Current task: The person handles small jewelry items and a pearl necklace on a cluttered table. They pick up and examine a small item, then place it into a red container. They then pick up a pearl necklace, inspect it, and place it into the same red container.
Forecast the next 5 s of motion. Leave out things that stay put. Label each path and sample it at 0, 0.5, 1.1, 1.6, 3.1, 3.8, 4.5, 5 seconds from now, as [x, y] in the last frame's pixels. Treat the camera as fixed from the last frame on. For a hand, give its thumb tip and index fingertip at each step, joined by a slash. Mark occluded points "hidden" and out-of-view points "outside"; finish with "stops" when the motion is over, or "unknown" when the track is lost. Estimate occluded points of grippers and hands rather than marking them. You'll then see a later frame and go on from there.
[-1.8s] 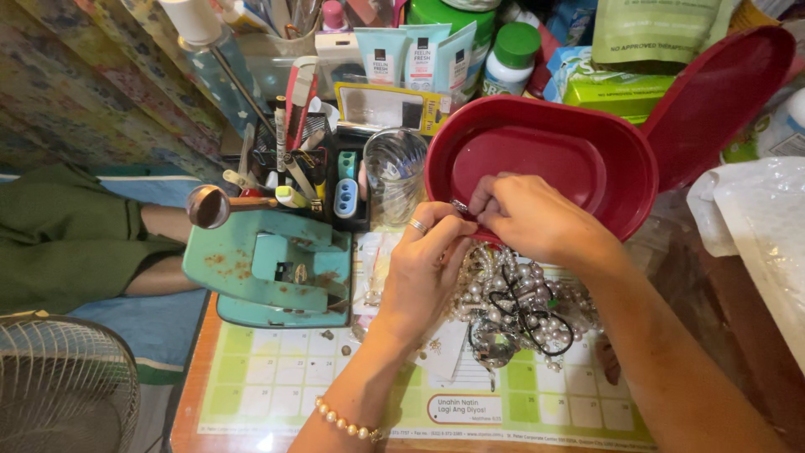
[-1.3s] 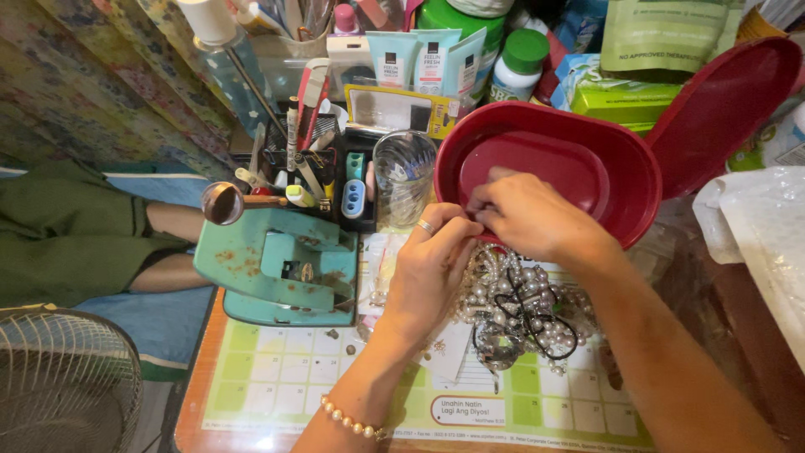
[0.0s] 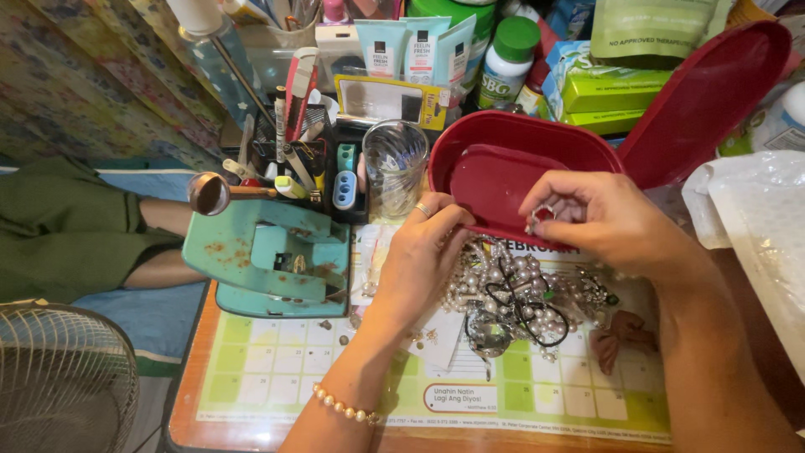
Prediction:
red oval container: [526, 176] [528, 184] [567, 183] hidden hidden [516, 201] [521, 189] [521, 189]
silver ring with red stone: [542, 218] [547, 239] [554, 265] stops
white multi-strand pearl necklace: [470, 274] [470, 274] [470, 274] [470, 274] [470, 274] [470, 274] [470, 274] [494, 287]
left hand: [467, 232]/[467, 220] [470, 230]/[471, 221] [482, 221]/[486, 204] [487, 212]/[490, 180] [483, 231]/[479, 211] [488, 291]/[492, 286] [472, 260]/[471, 251] [509, 276]/[493, 272]
right hand: [532, 227]/[523, 217] [584, 286]/[570, 262] [613, 247]/[622, 229] [787, 320]/outside [776, 242]/[783, 217] [578, 245]/[574, 229] [521, 303]/[515, 280] [521, 299]/[513, 261]

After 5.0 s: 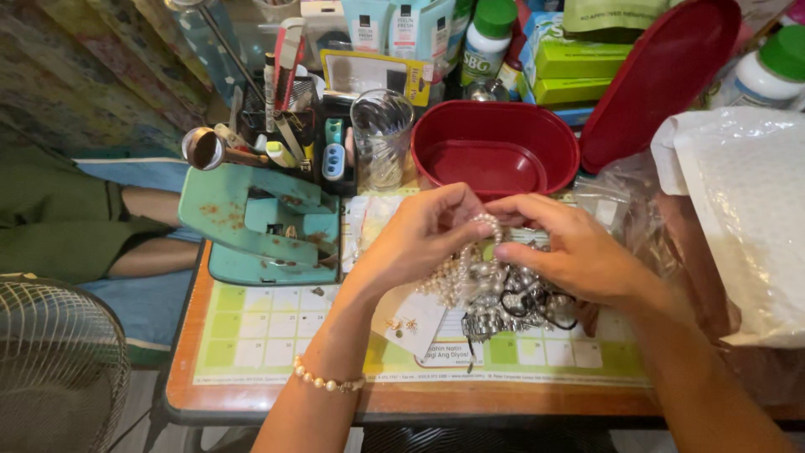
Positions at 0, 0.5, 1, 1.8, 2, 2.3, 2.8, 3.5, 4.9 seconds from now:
white multi-strand pearl necklace: [475, 245] [510, 213] [539, 176] [534, 170] [538, 186] [538, 214] [582, 188] [529, 208] [522, 180]
wire necklace with spaced pearls: [484, 273] [484, 273] [502, 233] [498, 221] [501, 224] [471, 217] [526, 213] [487, 204] [471, 216]
left hand: [488, 231]/[474, 230] [494, 216]/[493, 204] [497, 222]/[489, 209] [506, 237]/[498, 214] [495, 220]/[487, 210] [464, 186]/[460, 184] [482, 240]/[474, 227] [490, 216]/[497, 203] [502, 240]/[494, 207]
right hand: [500, 252]/[492, 219] [517, 183]/[512, 153] [547, 156]/[541, 116] [543, 119]/[535, 135] [547, 151]/[544, 169] [557, 186]/[546, 198] [603, 141]/[586, 150] [532, 206]/[527, 185] [529, 173]/[515, 113]

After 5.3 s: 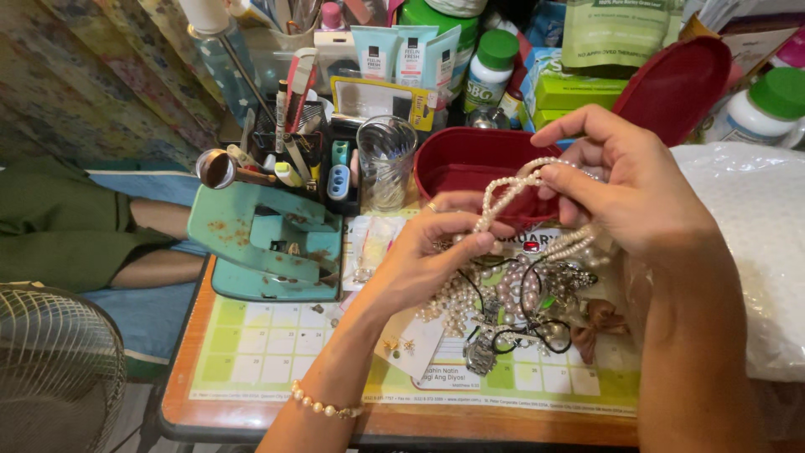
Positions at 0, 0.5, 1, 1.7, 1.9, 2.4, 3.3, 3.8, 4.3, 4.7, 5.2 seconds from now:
white multi-strand pearl necklace: [523, 201] [523, 192] [473, 220] [465, 217] [464, 212] [473, 164] [488, 183] [492, 179] [489, 182] [485, 178] [497, 174]
wire necklace with spaced pearls: [474, 252] [481, 266] [484, 259] [481, 249] [479, 247] [486, 211] [506, 230] [515, 216] [525, 210] [520, 220] [515, 215]
left hand: [491, 242]/[506, 233] [481, 245]/[492, 229] [480, 230]/[492, 215] [471, 222]/[477, 201] [473, 224]/[476, 200] [476, 172]/[483, 152] [497, 199]/[491, 175] [510, 213]/[492, 158] [493, 221]/[490, 161] [485, 203]/[481, 150] [500, 215]/[486, 133]
right hand: [544, 174]/[537, 149] [541, 162]/[538, 139] [487, 273]/[506, 245] [521, 245]/[516, 237] [503, 242]/[498, 227] [503, 192]/[508, 185] [514, 231]/[514, 219] [536, 192]/[526, 197] [557, 173]/[543, 176] [555, 170]/[538, 180] [516, 253]/[524, 236]

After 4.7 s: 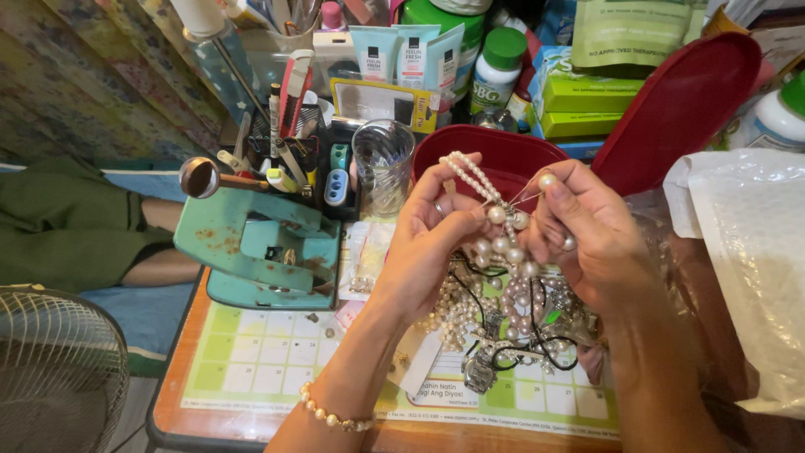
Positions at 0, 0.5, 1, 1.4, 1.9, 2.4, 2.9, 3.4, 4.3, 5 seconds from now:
white multi-strand pearl necklace: [478, 189] [491, 188] [468, 189] [451, 192] [444, 196] [463, 271] [459, 282] [533, 344] stops
pink pearl necklace: [523, 299] [523, 299] [523, 299] [523, 299] [523, 290] [583, 253] [585, 231] [589, 185] [509, 248] [500, 258]
wire necklace with spaced pearls: [516, 233] [511, 229] [485, 237] [455, 231] [440, 250] hidden hidden hidden [547, 297] [554, 286]
black cord necklace: [526, 342] [526, 342] [526, 342] [526, 342] [526, 342] [526, 342] [526, 342] [538, 308] [539, 343] [539, 343]
left hand: [479, 215]/[477, 158] [492, 229]/[480, 141] [460, 214]/[449, 126] [429, 201]/[433, 118] [438, 209]/[451, 163] [424, 255]/[431, 222] [446, 279]/[431, 241] [520, 251]/[523, 242] [487, 214]/[491, 222] [486, 209]/[489, 217]
right hand: [555, 181]/[536, 190] [511, 268]/[520, 250] [528, 263]/[516, 250] [524, 264]/[530, 257] [527, 273]/[532, 267] [599, 206]/[603, 195] [644, 149]/[626, 146] [715, 45]/[685, 44] [555, 252]/[562, 243] [560, 256]/[554, 258]

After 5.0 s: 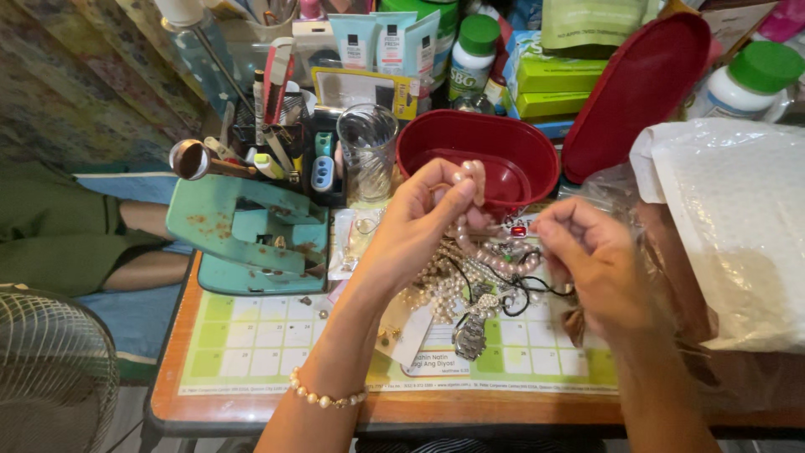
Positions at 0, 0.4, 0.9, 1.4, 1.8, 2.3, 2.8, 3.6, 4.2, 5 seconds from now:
white multi-strand pearl necklace: [453, 262] [453, 262] [453, 262] [453, 262] [453, 262] [453, 262] [455, 249] [598, 166] [493, 252] [493, 252]
pink pearl necklace: [483, 229] [475, 230] [479, 219] [457, 238] [422, 235] [406, 244] [446, 247] [403, 239] [481, 217] [557, 125]
wire necklace with spaced pearls: [535, 252] [555, 249] [552, 239] [577, 220] [648, 163] [673, 183] [618, 227] [556, 277] stops
left hand: [468, 183]/[472, 193] [466, 182]/[486, 188] [469, 232]/[501, 150] [467, 251]/[474, 182] [442, 241]/[439, 179] [431, 261]/[423, 177] [466, 279]/[468, 177] [441, 246]/[441, 216] [526, 113]/[528, 124] [493, 241]/[483, 225]
right hand: [540, 227]/[533, 230] [552, 210]/[551, 210] [524, 228]/[527, 226] [595, 172]/[580, 192] outside/[801, 110] outside [455, 266]/[459, 235] [628, 132]/[622, 139] [446, 246]/[419, 189] [561, 104]/[546, 118]

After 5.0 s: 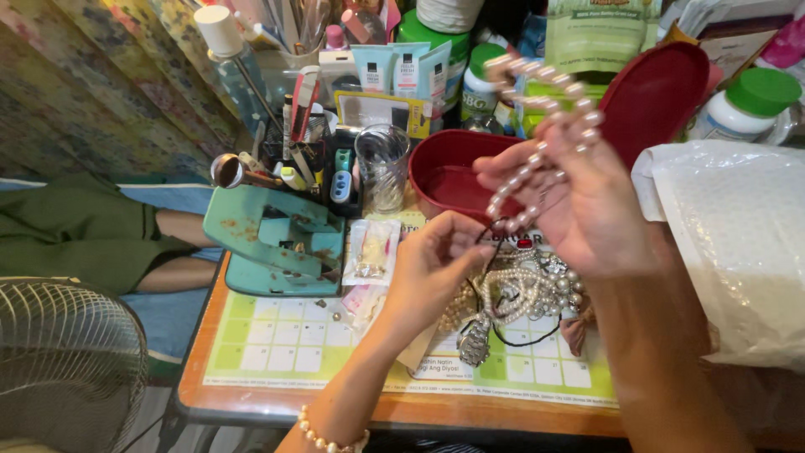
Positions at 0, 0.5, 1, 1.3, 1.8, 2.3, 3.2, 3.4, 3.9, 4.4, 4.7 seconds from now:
pink pearl necklace: [543, 138] [550, 182] [657, 91] [686, 97] [688, 39] [491, 132] [494, 161] [501, 171] [487, 171] [486, 168] [483, 178]
black cord necklace: [501, 283] [466, 217] [363, 143] [197, 128] [434, 212] [473, 299] [472, 291] stops
left hand: [495, 245]/[487, 231] [440, 152]/[447, 158] [310, 115]/[326, 128] [105, 114]/[155, 128] [416, 222]/[412, 228] [450, 285]/[445, 279] [452, 161]/[446, 148] [469, 193]/[459, 191] [455, 185]/[452, 184] [461, 164]/[463, 162] [458, 232]/[448, 222]
right hand: [555, 122]/[541, 135] [547, 154]/[536, 157] [721, 2]/[693, 51] [705, 32]/[704, 37] outside/[661, 5] [496, 134]/[500, 137] [475, 150]/[480, 164] [487, 170]/[490, 161] [520, 187]/[515, 185] [518, 184]/[520, 176] [500, 246]/[509, 231]

